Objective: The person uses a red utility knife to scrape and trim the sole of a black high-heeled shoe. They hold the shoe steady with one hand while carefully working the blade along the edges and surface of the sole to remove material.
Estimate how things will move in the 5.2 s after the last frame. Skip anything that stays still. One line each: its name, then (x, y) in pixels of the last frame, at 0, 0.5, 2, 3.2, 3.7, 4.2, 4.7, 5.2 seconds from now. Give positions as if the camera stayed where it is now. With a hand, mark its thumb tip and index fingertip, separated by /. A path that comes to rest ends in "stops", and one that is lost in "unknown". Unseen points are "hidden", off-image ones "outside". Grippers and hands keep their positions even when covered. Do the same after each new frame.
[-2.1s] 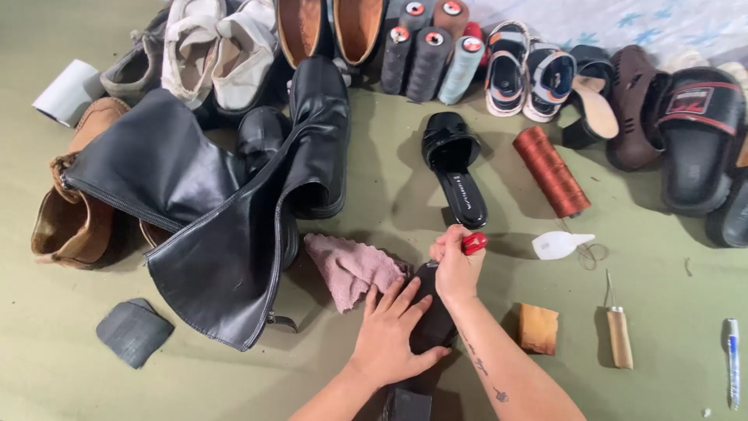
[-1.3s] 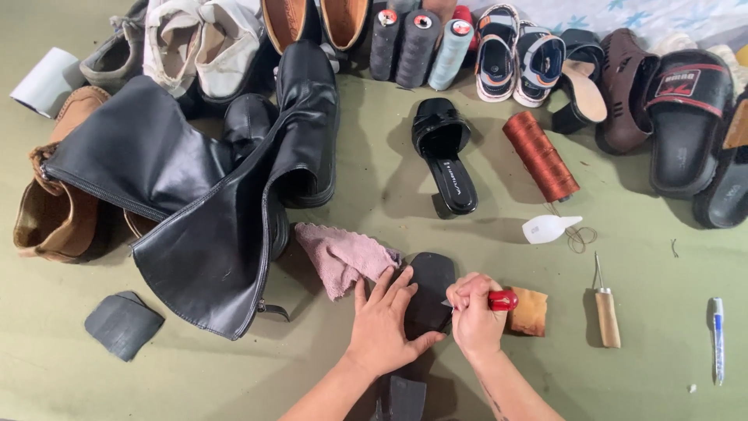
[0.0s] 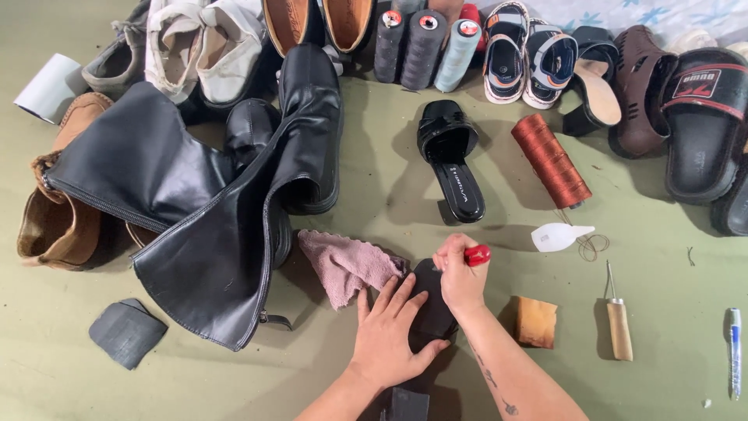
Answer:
red utility knife: (465, 258) (498, 306) (485, 305) (493, 298) (458, 256) (462, 263) (476, 287) (496, 334)
right hand: (457, 232)/(448, 262) (492, 279)/(476, 310) (480, 278)/(462, 308) (478, 269)/(471, 304) (447, 232)/(439, 260) (459, 236)/(443, 265) (468, 260)/(457, 290) (491, 304)/(476, 340)

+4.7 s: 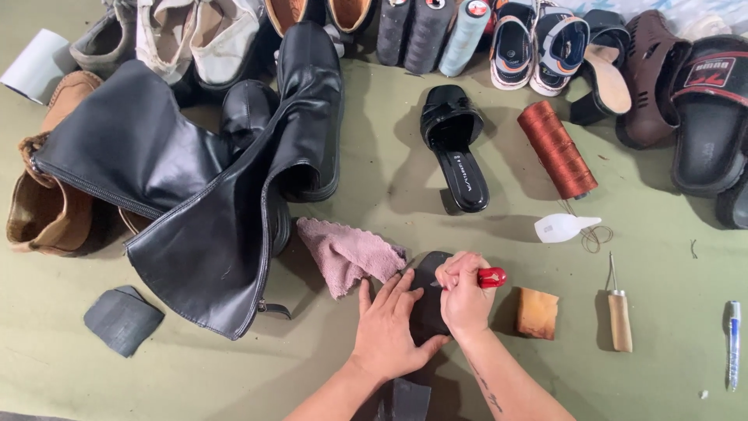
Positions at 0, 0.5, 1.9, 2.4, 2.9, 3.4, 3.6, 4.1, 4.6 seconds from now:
red utility knife: (478, 278) (497, 325) (457, 253) (474, 291) (493, 330) (461, 265) (464, 262) (457, 262) (473, 295)
left hand: (444, 341)/(419, 294) (444, 342)/(419, 295) (440, 360)/(412, 298) (440, 356)/(415, 303) (438, 353)/(411, 300) (432, 337)/(405, 298) (433, 336)/(404, 299) (437, 342)/(405, 297) (438, 344)/(407, 300)
right hand: (470, 251)/(458, 280) (493, 296)/(477, 331) (452, 229)/(437, 254) (471, 265)/(453, 296) (490, 302)/(471, 335) (455, 237)/(444, 264) (470, 233)/(450, 263) (455, 237)/(438, 263) (470, 265)/(454, 299)

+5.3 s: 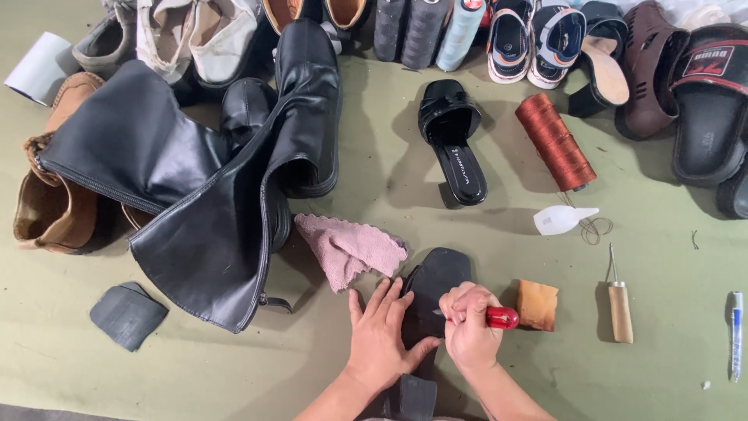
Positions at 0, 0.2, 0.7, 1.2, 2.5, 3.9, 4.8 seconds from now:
red utility knife: (484, 316) (488, 320) (472, 271) (460, 275) (491, 297) (475, 316) (491, 305)
right hand: (484, 296)/(461, 318) (488, 300)/(464, 323) (459, 240)/(456, 276) (451, 248)/(437, 279) (503, 268)/(475, 298) (470, 297)/(447, 317) (501, 273)/(477, 307)

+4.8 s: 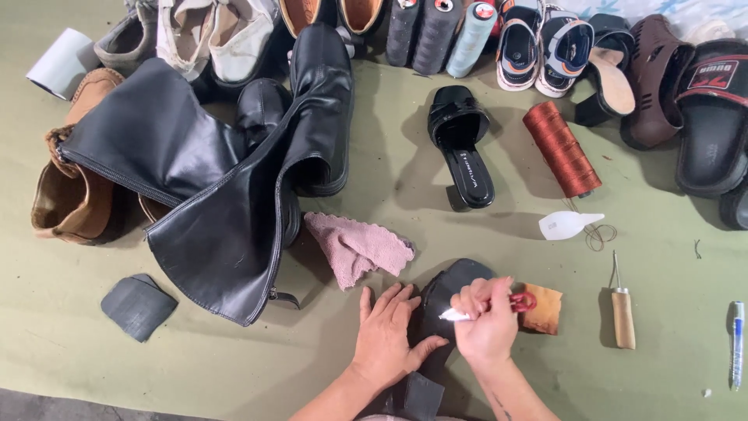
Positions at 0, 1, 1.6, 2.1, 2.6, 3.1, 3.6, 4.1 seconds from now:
red utility knife: (496, 306) (509, 310) (506, 345) (529, 313) (519, 256) (511, 250) (508, 262) (509, 307)
black high-heeled sandal: (434, 331) (419, 312) (420, 274) (414, 264) (425, 240) stops
pink cloth: (356, 247) (356, 247) (330, 207) (337, 211) (343, 208) (350, 210) stops
orange-brown block: (542, 309) (559, 323) stops
left hand: (445, 342)/(415, 303) (371, 339)/(346, 296) (419, 222)/(413, 200) (434, 327)/(426, 259) (440, 266)/(435, 230) (438, 258)/(448, 238) stops
right hand: (506, 275)/(482, 308) (493, 302)/(486, 296) (488, 339)/(468, 333) (530, 292)/(511, 292) (532, 232)/(501, 245) (522, 228)/(494, 243) (513, 238)/(483, 254) (511, 284)/(485, 302)

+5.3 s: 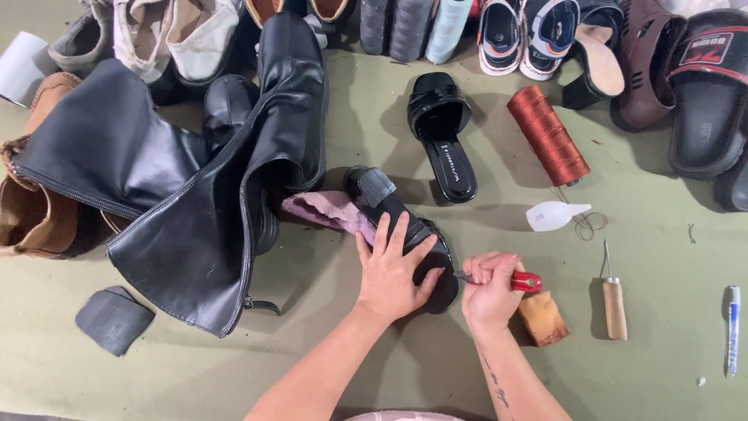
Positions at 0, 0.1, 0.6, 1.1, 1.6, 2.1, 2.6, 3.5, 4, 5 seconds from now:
red utility knife: (506, 280) (508, 278) (500, 285) (498, 320) (507, 328) (503, 268) (489, 267) (490, 335) (518, 308) (482, 263)
left hand: (437, 272)/(433, 241) (436, 273)/(433, 242) (435, 271)/(434, 242) (437, 271)/(434, 244) (433, 270)/(436, 246) (430, 264)/(437, 244) (429, 262)/(437, 242) (429, 268)/(438, 247) (426, 262)/(436, 239) (425, 255)/(436, 235)
right hand: (518, 254)/(487, 277) (522, 254)/(488, 275) (506, 261)/(475, 280) (495, 300)/(473, 313) (511, 304)/(484, 322) (511, 239)/(476, 261) (494, 242)/(464, 260) (487, 315)/(465, 327) (526, 282)/(497, 305) (482, 238)/(456, 257)

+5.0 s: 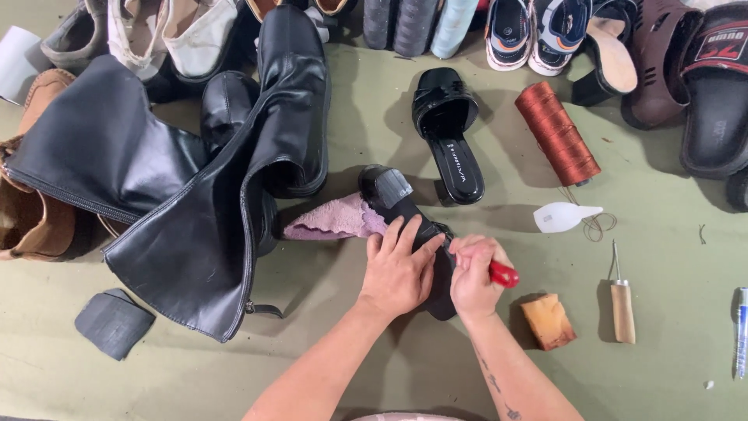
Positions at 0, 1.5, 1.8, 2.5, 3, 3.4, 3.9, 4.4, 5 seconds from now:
red utility knife: (490, 268) (496, 249) (490, 264) (486, 352) (514, 361) (493, 260) (486, 283) (486, 343) (503, 347)
black high-heeled sandal: (416, 240) (424, 246) (422, 246) (428, 251) (428, 247) (429, 248) (427, 247) (431, 249) (432, 251)
right hand: (490, 242)/(462, 260) (501, 222)/(472, 245) (493, 236)/(463, 255) (480, 334)/(457, 342) (495, 333)/(488, 357) (494, 231)/(469, 255) (488, 257)/(457, 273) (481, 326)/(458, 334) (506, 324)/(477, 339)

